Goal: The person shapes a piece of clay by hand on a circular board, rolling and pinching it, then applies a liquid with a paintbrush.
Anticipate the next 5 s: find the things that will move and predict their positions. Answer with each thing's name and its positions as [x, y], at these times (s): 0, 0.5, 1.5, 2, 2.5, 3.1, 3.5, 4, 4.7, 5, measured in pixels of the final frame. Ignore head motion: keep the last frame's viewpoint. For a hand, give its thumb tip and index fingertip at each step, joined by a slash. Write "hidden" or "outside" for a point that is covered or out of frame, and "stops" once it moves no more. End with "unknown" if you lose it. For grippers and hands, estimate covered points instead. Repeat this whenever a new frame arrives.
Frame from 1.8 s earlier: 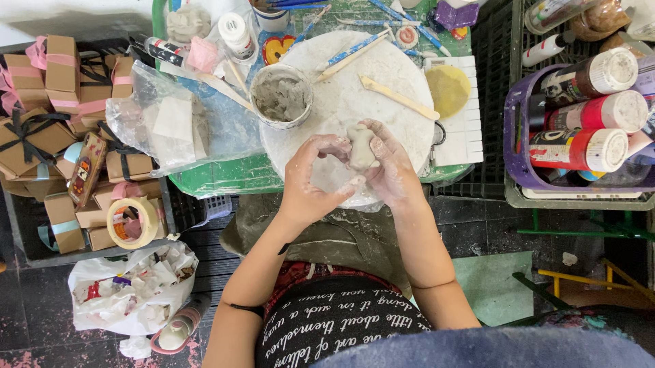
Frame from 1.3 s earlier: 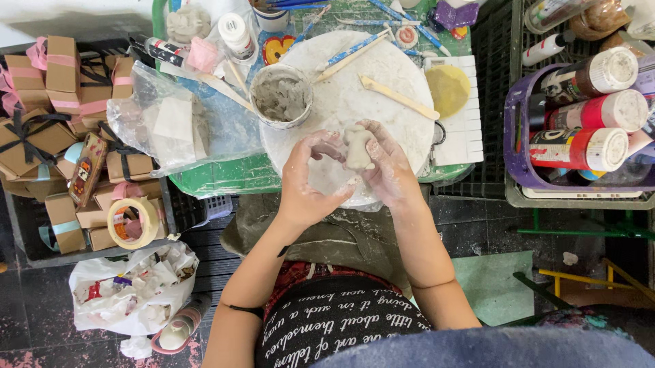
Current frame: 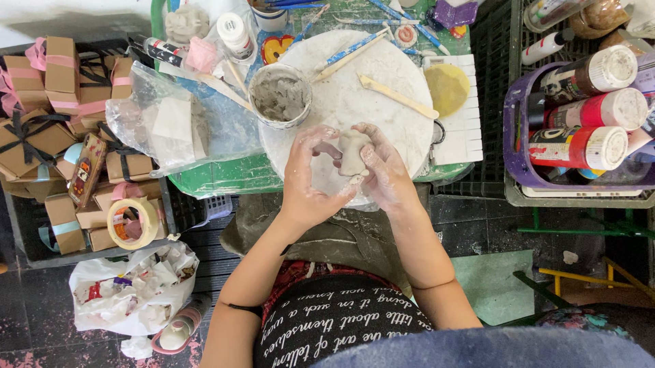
left hand: [357, 182]/[333, 132] [357, 180]/[334, 131] [360, 179]/[330, 128] [358, 180]/[330, 129] [362, 180]/[331, 133] [354, 179]/[322, 130] [349, 178]/[318, 126] [349, 177]/[324, 135] [358, 191]/[350, 169] [358, 200]/[342, 166]

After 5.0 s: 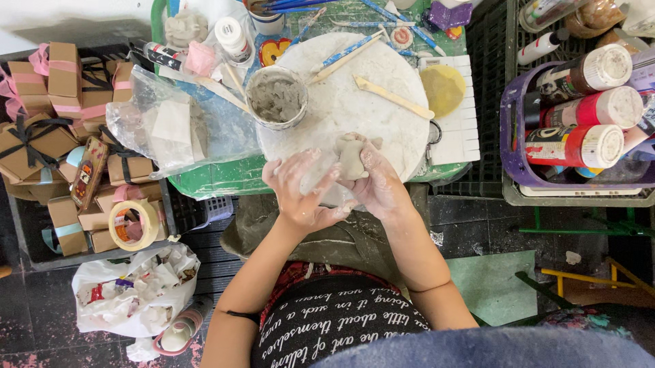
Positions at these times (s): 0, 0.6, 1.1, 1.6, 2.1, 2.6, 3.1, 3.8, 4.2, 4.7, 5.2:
grey clay figure: [351, 159] [347, 158] [346, 161] [344, 163] [354, 160] [354, 160] [353, 162] [367, 146] [420, 138] [434, 136] [436, 136]
left hand: [356, 202]/[339, 169] [361, 206]/[344, 174] [347, 196]/[329, 175] [348, 183]/[320, 154] [346, 193]/[321, 156] [338, 187]/[311, 172] [316, 190]/[309, 187] [315, 173]/[321, 165] [335, 164]/[351, 143] [381, 132]/[383, 131] [371, 145]/[378, 147]
right hand: [369, 150]/[347, 137] [364, 153]/[349, 136] [362, 153]/[345, 136] [361, 157]/[347, 137] [363, 170]/[367, 129] [355, 176]/[383, 128] [357, 173]/[379, 125] [378, 152]/[379, 120] [430, 141]/[443, 114] [446, 139]/[451, 117] [446, 140]/[455, 116]

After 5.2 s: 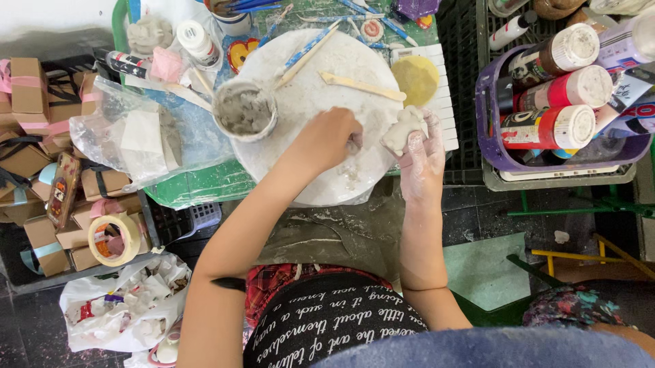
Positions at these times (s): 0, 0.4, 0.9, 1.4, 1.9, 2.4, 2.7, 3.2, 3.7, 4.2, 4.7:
grey clay figure: [405, 130] [376, 138] [365, 139] [360, 141] [348, 147] [340, 161] [338, 163] [338, 161] [351, 154] [329, 161] [327, 164]
small grey clay lump: [352, 146] [326, 142] stops
left hand: [344, 144]/[351, 145] [329, 142]/[346, 118] [307, 153]/[309, 134] [307, 162]/[308, 167] [339, 176]/[319, 151] [331, 192]/[304, 153] [331, 208]/[316, 186] [290, 190]/[280, 189] [268, 183]/[264, 168] [271, 180]/[264, 166] [279, 183]/[274, 166]
right hand: [414, 134]/[422, 109] [391, 140]/[381, 115] [383, 140]/[372, 116] [384, 136]/[360, 126] [368, 139]/[342, 128] [362, 161]/[336, 128] [357, 167]/[335, 129] [353, 166]/[340, 130] [358, 162]/[378, 135] [333, 181]/[345, 140] [335, 183]/[348, 134]

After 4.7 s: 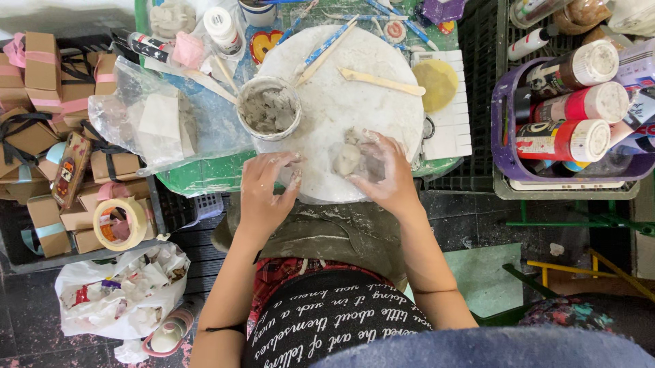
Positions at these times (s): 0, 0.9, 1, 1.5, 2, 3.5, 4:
small grey clay lump: [352, 135] [352, 135] [352, 135] [352, 135] [352, 135] [360, 164] [388, 168]
left hand: [299, 175]/[296, 157] [320, 195]/[308, 166] [318, 193]/[304, 169] [314, 180]/[312, 172] [307, 158]/[305, 146] [305, 185]/[286, 168] [289, 177]/[296, 167]
right hand: [351, 180]/[370, 131] [347, 177]/[365, 132] [345, 180]/[367, 130] [348, 178]/[375, 127] [363, 158]/[352, 133] [358, 169]/[353, 159] [384, 171]/[385, 157]

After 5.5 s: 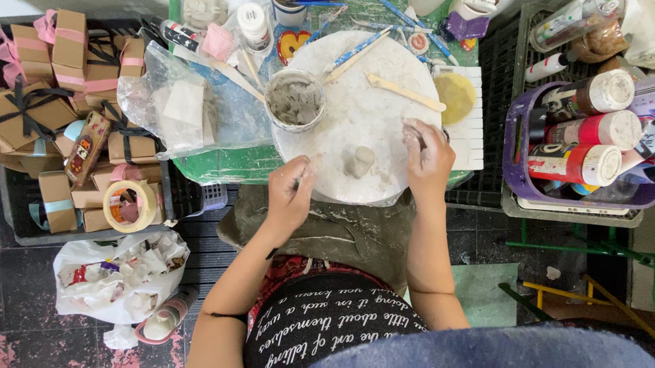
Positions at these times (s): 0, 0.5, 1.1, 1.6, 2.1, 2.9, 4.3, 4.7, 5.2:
small grey clay lump: [418, 139] [400, 136] [380, 132] stops
left hand: [314, 168]/[309, 181] [341, 184]/[342, 152] [353, 183]/[349, 142] [353, 181]/[349, 141] [350, 175]/[350, 135] [344, 175]/[343, 156] [348, 181]/[348, 163] [350, 177]/[350, 161] [348, 184]/[357, 147]
right hand: [411, 135]/[410, 123] [387, 139]/[390, 115] [358, 183]/[385, 147] [370, 174]/[392, 135] [369, 177]/[387, 142] [367, 179]/[387, 142] [371, 176]/[386, 136] [374, 174]/[384, 145] [383, 165]/[386, 140]

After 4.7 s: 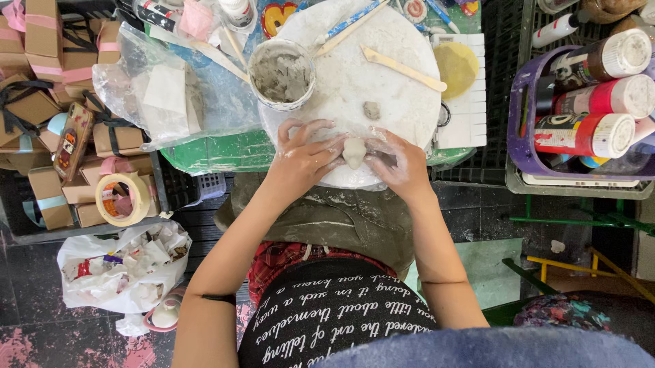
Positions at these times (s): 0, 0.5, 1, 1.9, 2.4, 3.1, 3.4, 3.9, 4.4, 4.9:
thin blue paintbrush: hidden hidden hidden hidden hidden outside outside outside outside [462, 150]
left hand: [342, 164]/[341, 148] [339, 172]/[347, 132] [330, 169]/[336, 144] [341, 173]/[336, 141] [329, 158]/[331, 137] [343, 124]/[347, 102] [337, 135]/[339, 116] [331, 135]/[337, 115] [335, 138]/[340, 117] [327, 153]/[351, 124]
right hand: [368, 159]/[378, 128] [377, 150]/[379, 122] [363, 166]/[367, 121] [361, 164]/[362, 115] [453, 87]/[450, 68] outside outside outside outside [517, 144]/[517, 132]

